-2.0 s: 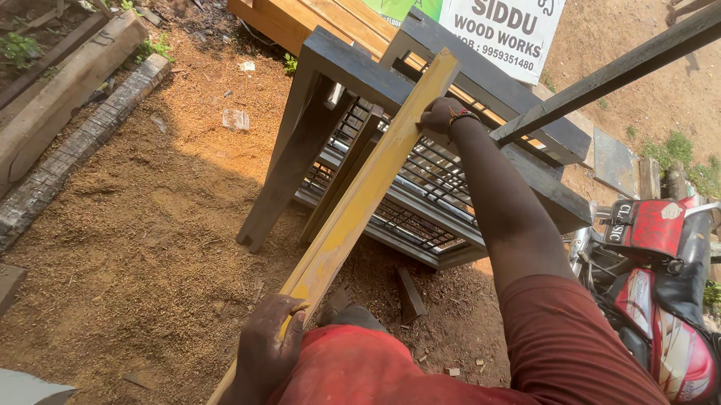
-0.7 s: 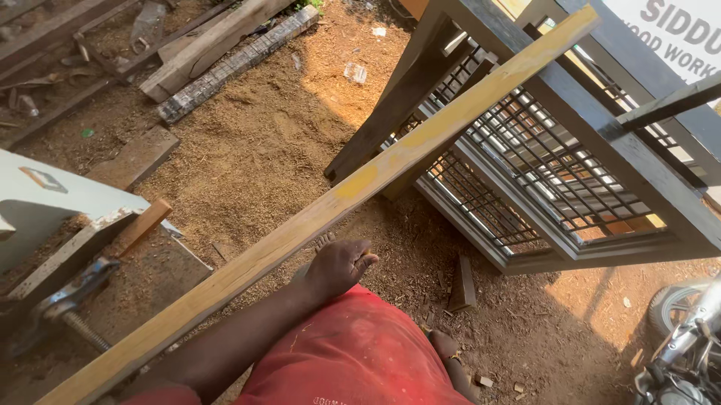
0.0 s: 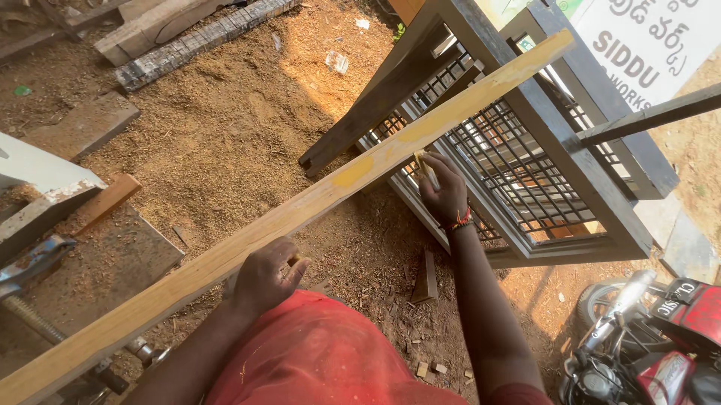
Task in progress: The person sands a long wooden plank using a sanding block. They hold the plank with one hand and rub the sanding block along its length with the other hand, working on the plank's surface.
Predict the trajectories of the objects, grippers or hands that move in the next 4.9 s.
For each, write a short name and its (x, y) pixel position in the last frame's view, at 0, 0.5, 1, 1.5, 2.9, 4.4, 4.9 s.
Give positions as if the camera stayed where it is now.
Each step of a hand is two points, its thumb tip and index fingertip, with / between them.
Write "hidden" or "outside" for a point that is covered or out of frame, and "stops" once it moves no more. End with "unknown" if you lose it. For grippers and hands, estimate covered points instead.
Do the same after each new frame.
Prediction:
long yellowish wooden plank: (231, 254) (259, 246) (258, 257) (255, 257) (249, 251) (239, 230) (233, 232)
small flat metal scraper with yellow putty: (426, 166) (397, 159) (390, 162) (365, 176) (359, 185) (351, 244) (394, 277)
left hand: (307, 262)/(294, 258) (286, 262)/(278, 256) (290, 264)/(280, 259) (288, 267)/(281, 261) (291, 267)/(283, 262) (279, 225)/(278, 218) (302, 195)/(308, 180)
right hand: (426, 175)/(424, 155) (398, 155)/(399, 154) (392, 156)/(395, 161) (371, 197)/(360, 176) (363, 203)/(356, 182) (350, 245)/(350, 249) (390, 275)/(393, 283)

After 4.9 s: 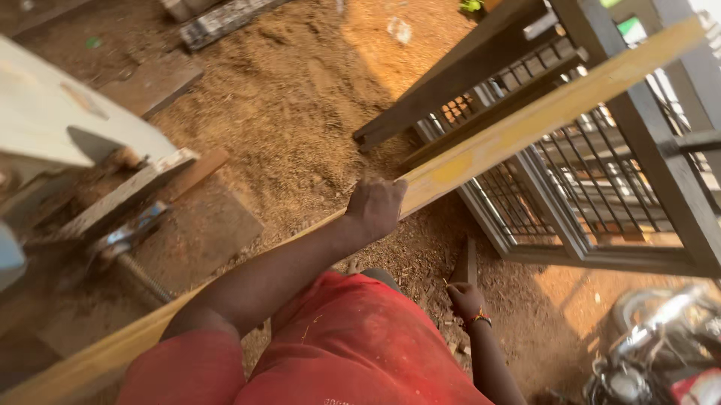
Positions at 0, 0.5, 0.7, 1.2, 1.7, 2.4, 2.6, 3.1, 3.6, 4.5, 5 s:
long yellowish wooden plank: (321, 234) (321, 235) (321, 235) (321, 235) (273, 257) (248, 245) (240, 240) (231, 240) (209, 241) (189, 258) (198, 258)
small flat metal scraper with yellow putty: (451, 286) (441, 274) (436, 268) (418, 247) (407, 187) (392, 182) (364, 212) (371, 208) (351, 211) (355, 205) (405, 195)
left hand: (392, 203)/(397, 187) (395, 230)/(394, 196) (402, 218)/(391, 178) outside (314, 229)/(306, 229) (300, 227)/(296, 225) (298, 221)/(294, 220) (294, 224)/(292, 222) (293, 224)/(290, 222) (290, 224)/(287, 225) (297, 223)/(292, 224)
right hand: (448, 284)/(448, 292) (446, 236)/(450, 239) (445, 222)/(446, 220) (440, 246)/(413, 229) (413, 210)/(403, 188) (393, 181)/(394, 187) (371, 206)/(368, 205) (374, 224)/(379, 210) (356, 213)/(363, 224) (354, 226)/(348, 219) (398, 204)/(394, 188)

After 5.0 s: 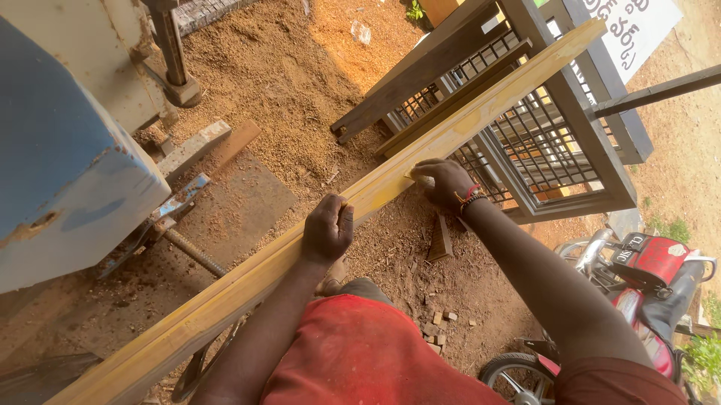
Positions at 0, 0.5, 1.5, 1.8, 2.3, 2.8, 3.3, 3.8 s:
long yellowish wooden plank: (319, 225) (321, 220) (316, 227) (332, 226) (304, 251) (260, 361) stops
small flat metal scraper with yellow putty: (420, 178) (435, 154) (364, 234) (377, 246) (383, 251) (380, 216) (336, 240) (315, 269)
left hand: (350, 206)/(345, 208) (352, 207)/(346, 208) (346, 201)/(343, 202) (342, 200)/(343, 200) (353, 217)/(355, 191) (273, 264)/(236, 243) (166, 396)/outside (245, 295)/(256, 266)
right hand: (416, 185)/(410, 174) (445, 158)/(436, 150) (374, 237)/(363, 231) (376, 249)/(370, 249) (383, 250)/(379, 252) (379, 216)/(372, 209) (338, 232)/(333, 234) (331, 270)/(313, 249)

